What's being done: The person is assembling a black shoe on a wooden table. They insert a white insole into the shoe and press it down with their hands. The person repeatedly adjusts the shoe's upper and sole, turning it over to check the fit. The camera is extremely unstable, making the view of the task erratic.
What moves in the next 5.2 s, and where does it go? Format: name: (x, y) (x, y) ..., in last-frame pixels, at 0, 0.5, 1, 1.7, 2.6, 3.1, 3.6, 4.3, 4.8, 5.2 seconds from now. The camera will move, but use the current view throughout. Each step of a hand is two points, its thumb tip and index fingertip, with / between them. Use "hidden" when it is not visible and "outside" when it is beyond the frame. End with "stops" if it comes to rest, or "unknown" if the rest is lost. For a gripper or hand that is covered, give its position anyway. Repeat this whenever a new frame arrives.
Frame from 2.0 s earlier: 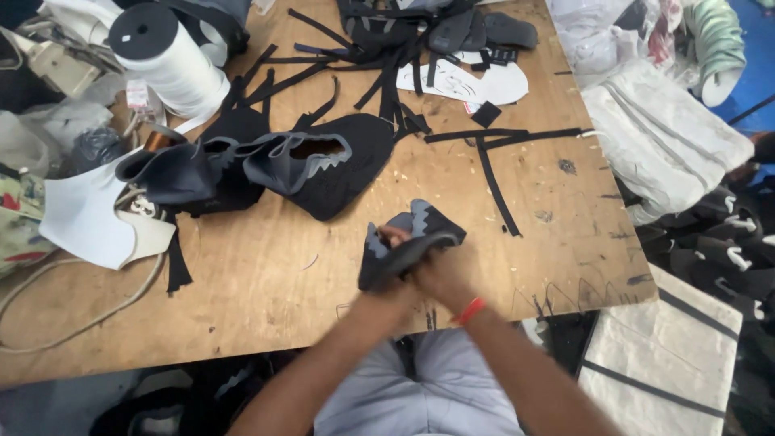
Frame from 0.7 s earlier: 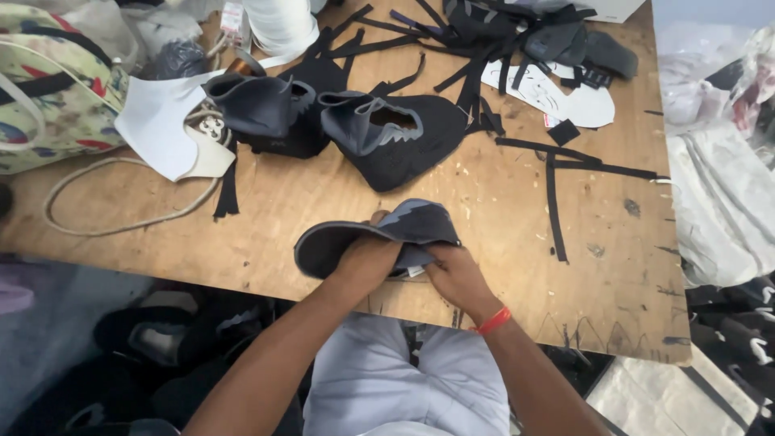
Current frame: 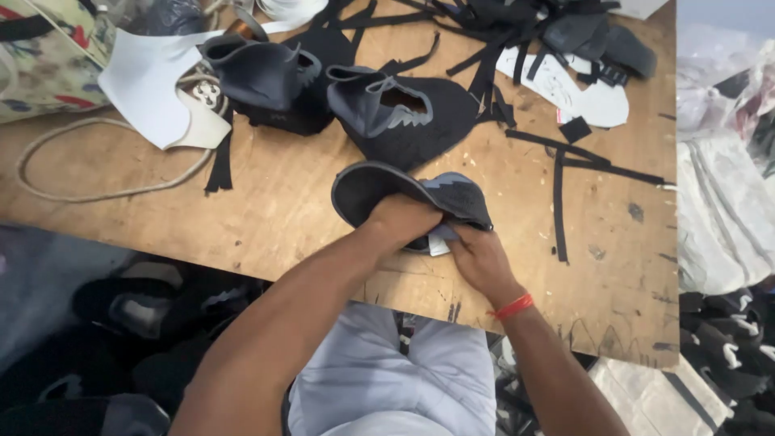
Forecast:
black and grey shoe upper: (409, 200) (398, 215) (394, 227) (389, 215) (369, 226) (440, 229) (444, 237) (451, 234) (448, 238) (447, 228)
left hand: (437, 211)/(435, 208) (389, 231)/(399, 216) (382, 242)/(392, 220) (378, 245)/(388, 223) (428, 261)/(432, 230) (399, 244)/(402, 227) (399, 240)/(412, 218) (425, 232)/(425, 224) (407, 250)/(414, 223) (408, 240)/(414, 219)
right hand: (447, 236)/(444, 227) (435, 245)/(429, 232) (430, 270)/(414, 247) (403, 270)/(405, 230) (442, 212)/(438, 199) (438, 250)/(424, 226) (434, 244)/(429, 227) (434, 241)/(429, 224) (441, 250)/(432, 237) (433, 238)/(434, 213)

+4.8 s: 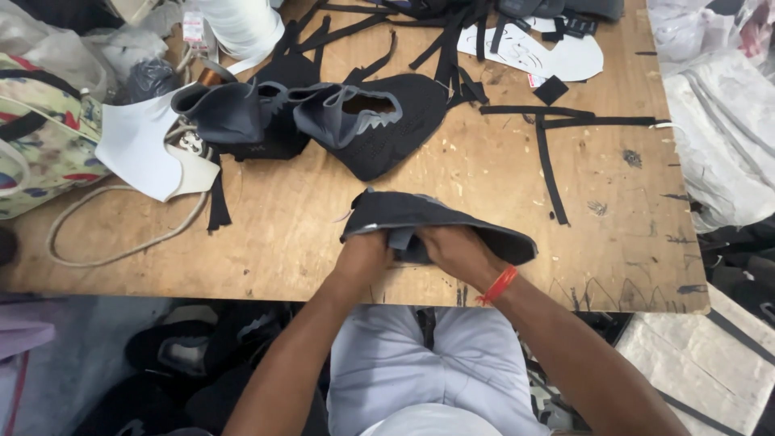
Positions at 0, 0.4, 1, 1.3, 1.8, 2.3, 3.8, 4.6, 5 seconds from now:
black and grey shoe upper: (430, 220) (430, 212) (431, 205) (425, 206) (426, 214) (432, 209) hidden hidden hidden
black and grey shoe upper: (373, 121) (373, 121) (373, 121) (373, 121) (373, 121) (373, 121) (378, 137) (395, 253) (417, 257)
left hand: (394, 240)/(396, 213) (394, 230)/(397, 210) (393, 239)/(397, 225) (401, 251)/(398, 225) (419, 264)/(405, 231) (426, 280)/(412, 231) (323, 307)/(318, 297) (335, 302)/(364, 258) (414, 346)/(424, 319)
right hand: (423, 234)/(414, 223) (417, 224)/(415, 200) (419, 212)/(410, 194) (426, 218)/(413, 201) (436, 224)/(422, 205) (434, 240)/(421, 233) (344, 179)/(349, 138) (581, 323)/(485, 270) (516, 193)/(497, 201)

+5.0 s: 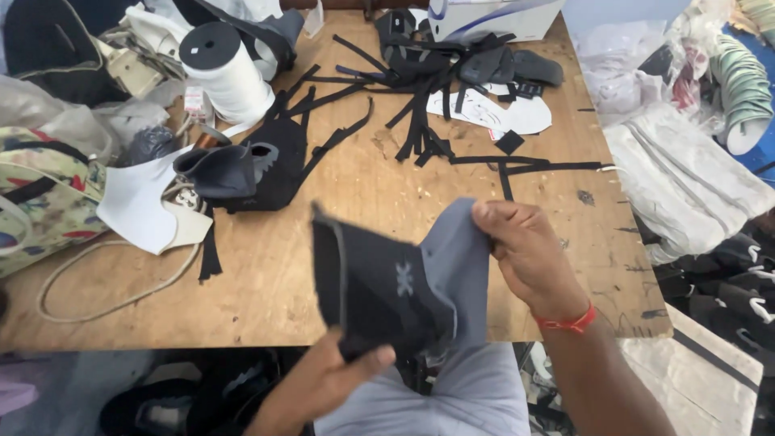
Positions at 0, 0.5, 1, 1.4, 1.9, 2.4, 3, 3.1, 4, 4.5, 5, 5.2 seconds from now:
black and grey shoe upper: (400, 291) (279, 203) (401, 229) (411, 237) (410, 208) (416, 222) (416, 254) (413, 255) (432, 217) (397, 248) stops
left hand: (393, 358)/(403, 338) (379, 234)/(377, 203) (407, 276)/(388, 271) (408, 260)/(402, 238) (417, 262)/(403, 238) (407, 260)/(399, 241) (422, 262)/(415, 235) (424, 262)/(417, 236) (403, 244)/(407, 235) (380, 298)/(385, 281) (380, 267)/(383, 245) (386, 248)/(391, 240)
right hand: (471, 221)/(460, 232) (447, 254)/(449, 236) (420, 246)/(417, 233) (423, 244)/(429, 241) (399, 224)/(396, 216) (409, 242)/(406, 225) (409, 253)/(409, 230) (404, 256)/(402, 230) (415, 272)/(414, 268) (409, 265)/(402, 241) (404, 266)/(388, 245) (403, 263)/(393, 244)

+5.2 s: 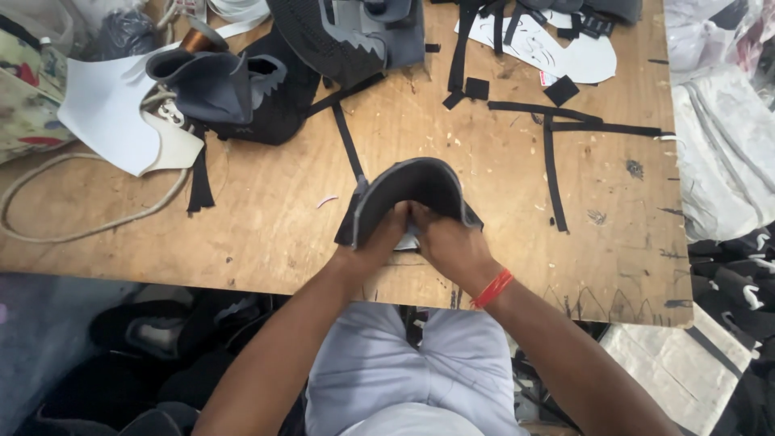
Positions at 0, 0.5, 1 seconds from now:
black and grey shoe upper: (408, 200) (420, 195) (428, 219)
left hand: (404, 208)/(410, 197) (414, 203)/(419, 198) (412, 205)/(429, 182)
right hand: (423, 228)/(413, 203) (431, 225)/(422, 195) (449, 221)/(432, 187)

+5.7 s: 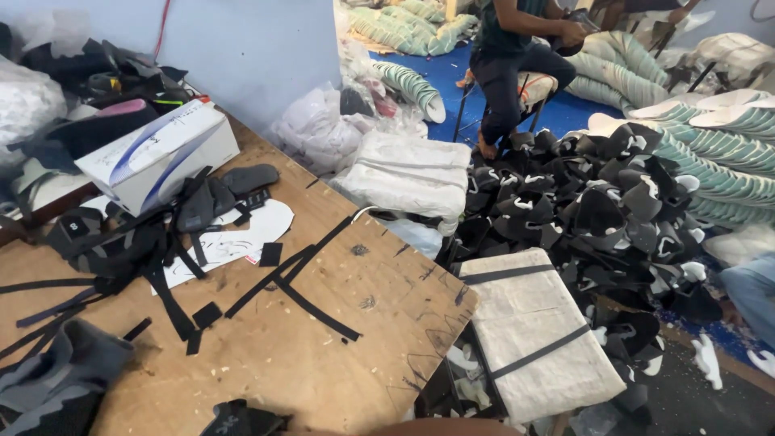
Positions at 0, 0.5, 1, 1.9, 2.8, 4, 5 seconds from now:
black and grey shoe upper: hidden hidden outside (263, 391) (279, 382) (270, 393) (260, 399)

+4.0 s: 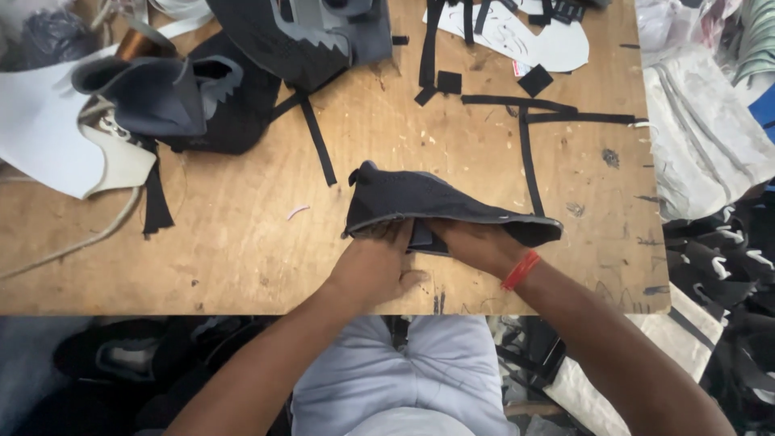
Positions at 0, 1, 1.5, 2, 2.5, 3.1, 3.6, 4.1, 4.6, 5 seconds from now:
black and grey shoe upper: (434, 208) (423, 205) (315, 351) hidden hidden hidden hidden hidden hidden hidden
black and grey shoe upper: (303, 34) (303, 34) (303, 34) (353, 9) (471, 282) (482, 318) (373, 209) (403, 183) (413, 186) (398, 177)
left hand: (425, 277)/(405, 233) (442, 327)/(426, 291) (327, 296)/(340, 274) (315, 25)/(300, 14) (455, 382)/(455, 345) (427, 173)/(414, 136) (398, 234)/(399, 199) (399, 232)/(383, 225) (402, 237)/(392, 246) (422, 218)/(405, 181)
right hand: (439, 227)/(423, 210) (407, 241)/(381, 223) (432, 304)/(403, 287) (451, 262)/(439, 259) (515, 253)/(514, 208) (516, 264)/(503, 225) (429, 238)/(425, 222) (418, 201)/(414, 182) (422, 201)/(427, 198) (408, 198)/(409, 193)

